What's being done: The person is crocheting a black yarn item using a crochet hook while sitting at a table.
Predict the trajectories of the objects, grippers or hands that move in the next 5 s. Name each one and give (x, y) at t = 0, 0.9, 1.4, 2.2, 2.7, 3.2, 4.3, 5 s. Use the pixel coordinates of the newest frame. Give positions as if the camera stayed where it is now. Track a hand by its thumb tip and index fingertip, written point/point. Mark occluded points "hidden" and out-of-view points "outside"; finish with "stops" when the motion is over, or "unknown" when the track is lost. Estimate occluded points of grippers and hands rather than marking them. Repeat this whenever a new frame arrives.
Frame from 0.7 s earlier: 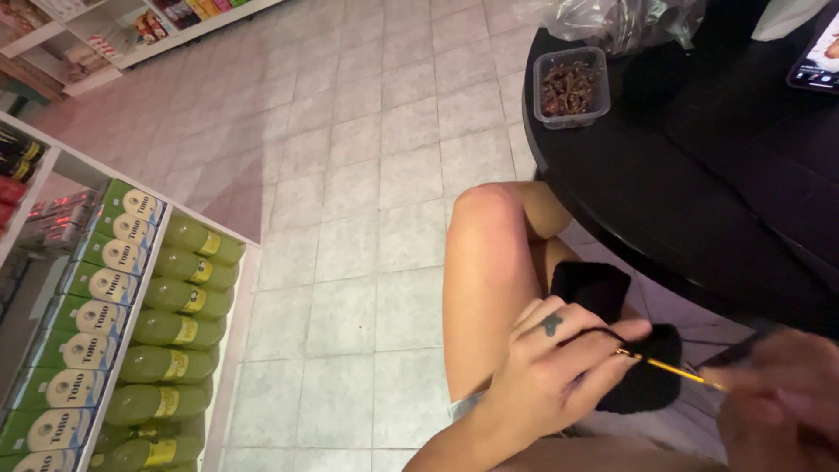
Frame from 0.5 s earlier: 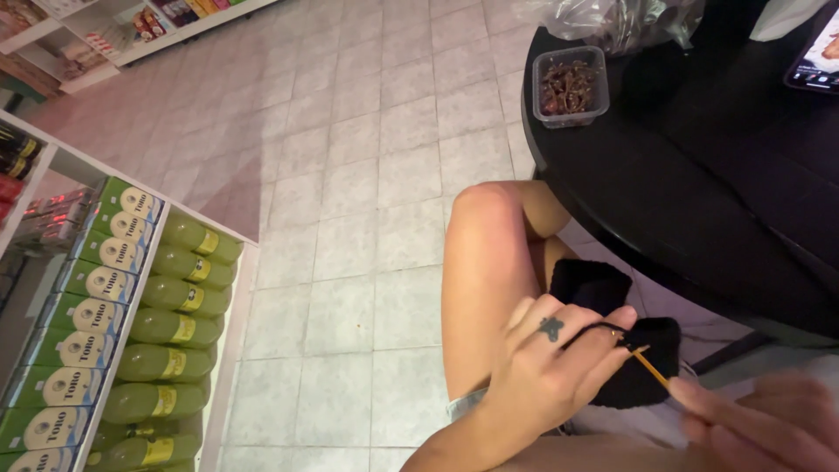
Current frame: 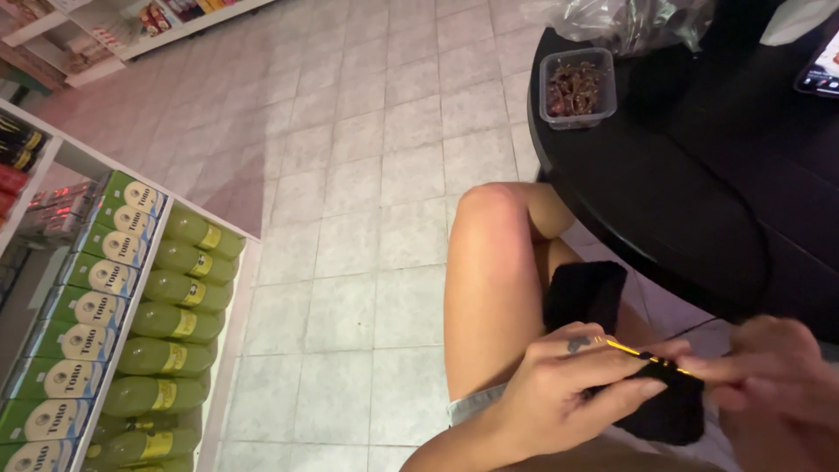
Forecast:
gold crochet hook: (652, 359) (704, 370) (654, 372) (680, 368) (612, 298) (618, 221) hidden (790, 116)
black crocheted piece: (636, 380) (621, 390) (614, 331) (609, 383) (621, 359) (687, 337) outside (736, 191)
left hand: (659, 380)/(660, 367) (642, 402)/(662, 396) (635, 338)/(617, 342) (629, 393)/(659, 390) (621, 322)/(569, 349) (636, 271)/(653, 196) outside/(776, 137) (763, 317)/(740, 245)
right hand: (719, 398)/(741, 381) (785, 349)/(786, 342) (732, 438)/(699, 396) (759, 347)/(725, 361) (654, 335)/(656, 332) (652, 263)/(656, 268) outside (795, 135)/(791, 123)

